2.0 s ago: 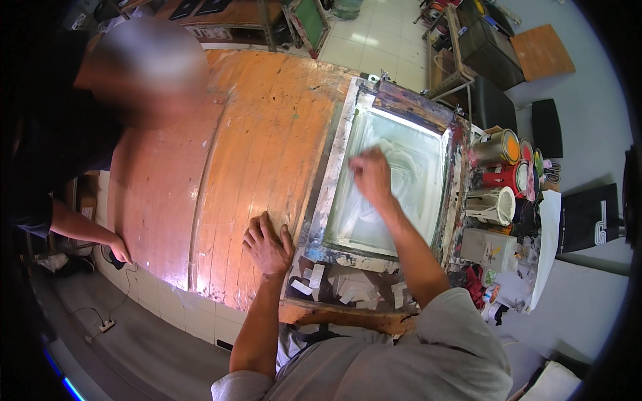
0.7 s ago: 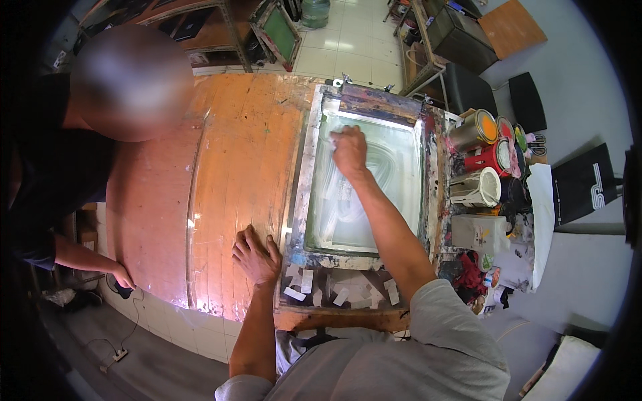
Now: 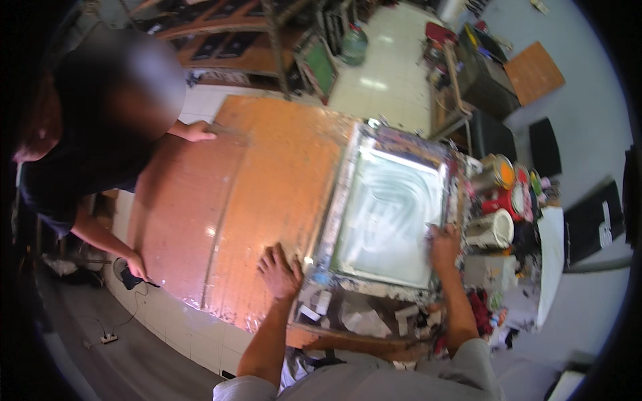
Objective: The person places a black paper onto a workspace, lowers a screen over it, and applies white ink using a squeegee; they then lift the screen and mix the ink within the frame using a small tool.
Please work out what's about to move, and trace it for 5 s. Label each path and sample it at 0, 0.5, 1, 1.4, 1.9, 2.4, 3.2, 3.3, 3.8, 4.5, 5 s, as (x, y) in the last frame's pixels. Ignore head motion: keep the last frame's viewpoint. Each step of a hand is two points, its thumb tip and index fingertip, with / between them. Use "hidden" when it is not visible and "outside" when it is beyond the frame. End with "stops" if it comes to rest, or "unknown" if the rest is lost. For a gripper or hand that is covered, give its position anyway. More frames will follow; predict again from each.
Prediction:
small ink-stained wiping rag: (431, 233) (396, 215) (394, 195) (394, 195) (394, 195) (394, 195) (394, 195) (394, 195) (394, 195) (361, 187) (363, 171)
translucent plastic solvent jug: (488, 271) (488, 271) (488, 271) (488, 271) (488, 271) (455, 250) (474, 258) (482, 267) (487, 274) stops
right hand: (434, 237)/(429, 232) (401, 213)/(396, 208) (414, 200)/(417, 182) (493, 288)/(519, 303) (482, 272)/(518, 278) (449, 251)/(457, 215) (473, 269)/(504, 235) (482, 277)/(519, 255) (445, 237)/(448, 228) (362, 192)/(358, 190) (363, 175)/(362, 174)

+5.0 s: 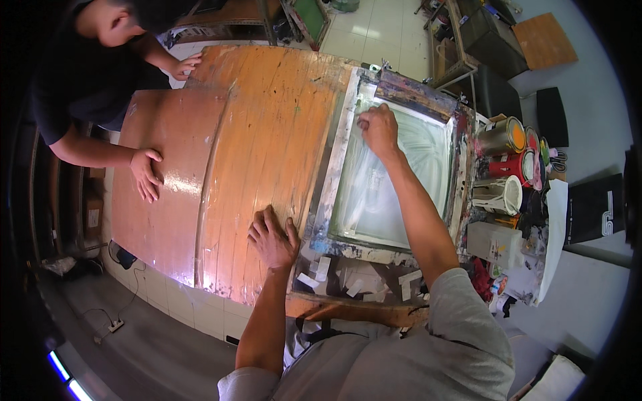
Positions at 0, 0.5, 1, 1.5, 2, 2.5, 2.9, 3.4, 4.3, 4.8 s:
small ink-stained wiping rag: (362, 122) (354, 169) (363, 210) (390, 207) (387, 152) (360, 128) (400, 153) (397, 197) (400, 222) (432, 211)
right hand: (362, 126)/(360, 125) (353, 177)/(351, 175) (357, 231)/(357, 229) (391, 207)/(387, 208) (388, 163)/(379, 160) (364, 133)/(360, 131) (401, 162)/(394, 158) (404, 202)/(398, 203) (394, 233)/(391, 234) (430, 218)/(427, 219)

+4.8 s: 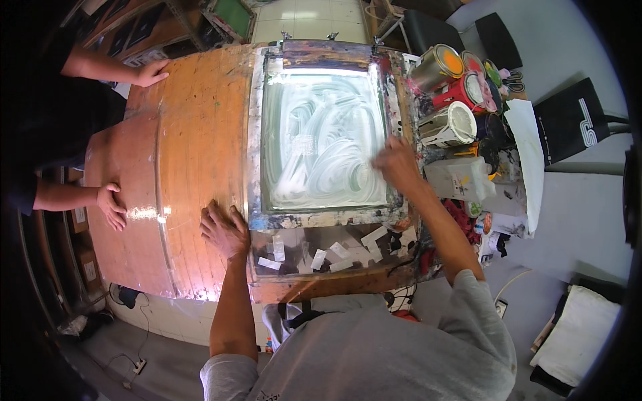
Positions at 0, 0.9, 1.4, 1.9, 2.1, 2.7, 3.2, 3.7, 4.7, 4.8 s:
small ink-stained wiping rag: (377, 162) (371, 111) (377, 108) (297, 91) (303, 89) (374, 173) (359, 127) (347, 98) (283, 85) (282, 90)
right hand: (378, 170)/(375, 172) (375, 118)/(367, 117) (378, 115)/(373, 112) (304, 93)/(298, 93) (310, 94)/(303, 92) (378, 166)/(374, 166) (365, 135)/(353, 130) (345, 103)/(335, 98) (284, 85)/(279, 84) (286, 94)/(281, 94)

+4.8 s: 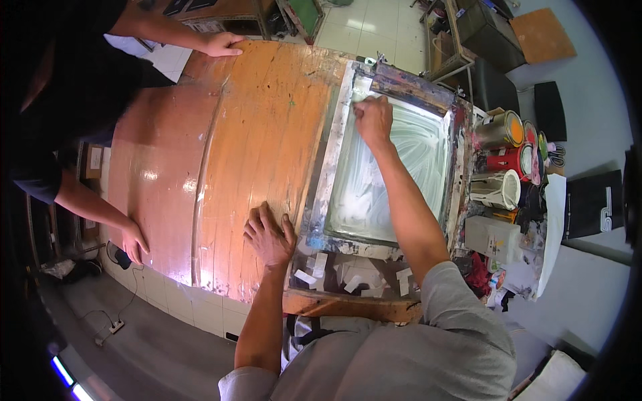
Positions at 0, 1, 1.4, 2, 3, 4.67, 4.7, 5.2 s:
small ink-stained wiping rag: (357, 109) (356, 213) (335, 215) (368, 218) (429, 201) (394, 157) (380, 166) (347, 179)
right hand: (360, 115)/(355, 112) (365, 213)/(362, 217) (344, 224)/(342, 227) (372, 232)/(372, 235) (432, 205)/(430, 205) (394, 167)/(385, 159) (384, 177)/(375, 169) (364, 178)/(355, 179)

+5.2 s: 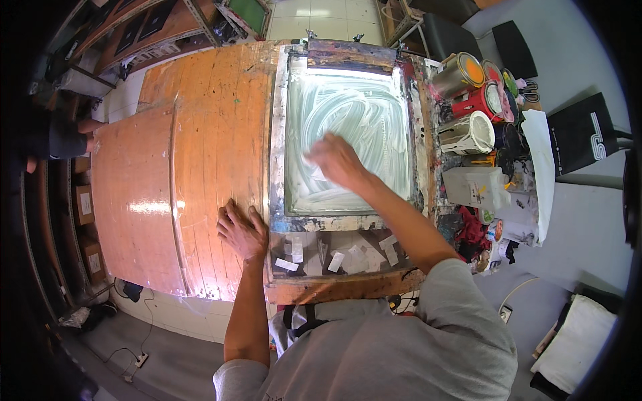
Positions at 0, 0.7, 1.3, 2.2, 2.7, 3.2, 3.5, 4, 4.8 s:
small ink-stained wiping rag: (310, 157) (357, 181) (351, 123) (307, 192) (308, 101) (331, 89) (370, 140) (498, 93) (489, 87)
left hand: (252, 208)/(228, 200) (251, 207)/(229, 198) (251, 209)/(228, 200) (254, 206)/(230, 199) (256, 207)/(232, 198) (252, 207)/(229, 199) (251, 208)/(227, 200) (247, 206)/(226, 199) (241, 197)/(220, 190)
right hand: (327, 154)/(318, 156) (372, 175)/(361, 180) (360, 128)/(350, 129) (310, 197)/(308, 200) (313, 108)/(304, 110) (343, 93)/(338, 93) (374, 143)/(368, 143) (506, 98)/(504, 96) (458, 229)/(463, 224)

